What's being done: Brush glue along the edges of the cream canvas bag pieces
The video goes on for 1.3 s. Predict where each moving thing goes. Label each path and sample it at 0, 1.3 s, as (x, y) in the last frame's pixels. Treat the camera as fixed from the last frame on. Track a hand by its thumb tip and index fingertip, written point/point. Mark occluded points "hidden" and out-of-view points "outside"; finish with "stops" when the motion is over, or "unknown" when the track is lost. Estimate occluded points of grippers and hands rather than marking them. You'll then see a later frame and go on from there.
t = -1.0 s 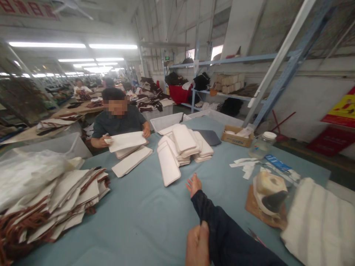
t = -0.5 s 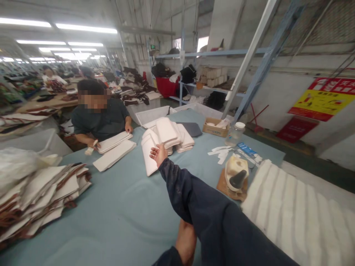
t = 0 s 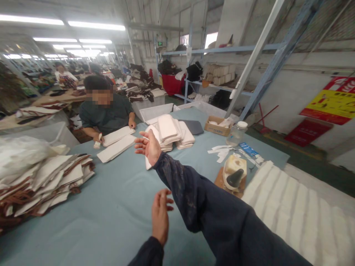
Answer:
left hand: (164, 189)/(166, 186) (118, 234)/(111, 243)
right hand: (149, 130)/(140, 135) (115, 178)/(115, 182)

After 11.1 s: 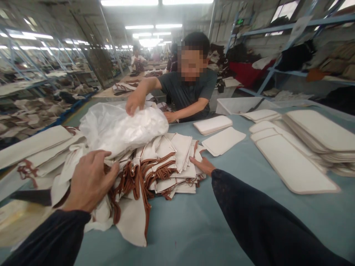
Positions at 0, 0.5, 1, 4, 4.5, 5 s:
pile of cream canvas bag pieces with brown trim: (158, 168) (167, 166) (170, 167) outside outside (293, 260)
left hand: (119, 164)/(114, 157) (148, 145)/(137, 147) (148, 147)/(141, 149) (217, 207)/(205, 200) outside outside

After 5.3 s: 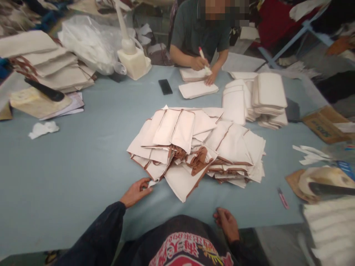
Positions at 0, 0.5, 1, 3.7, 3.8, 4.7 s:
cream canvas pouch with brown lining: (153, 168) (154, 168) (149, 175) (179, 212) (172, 211) (177, 244)
left hand: (152, 187)/(152, 182) (143, 166)/(147, 168) (138, 162)/(138, 161) outside/(184, 244) outside/(173, 257) outside

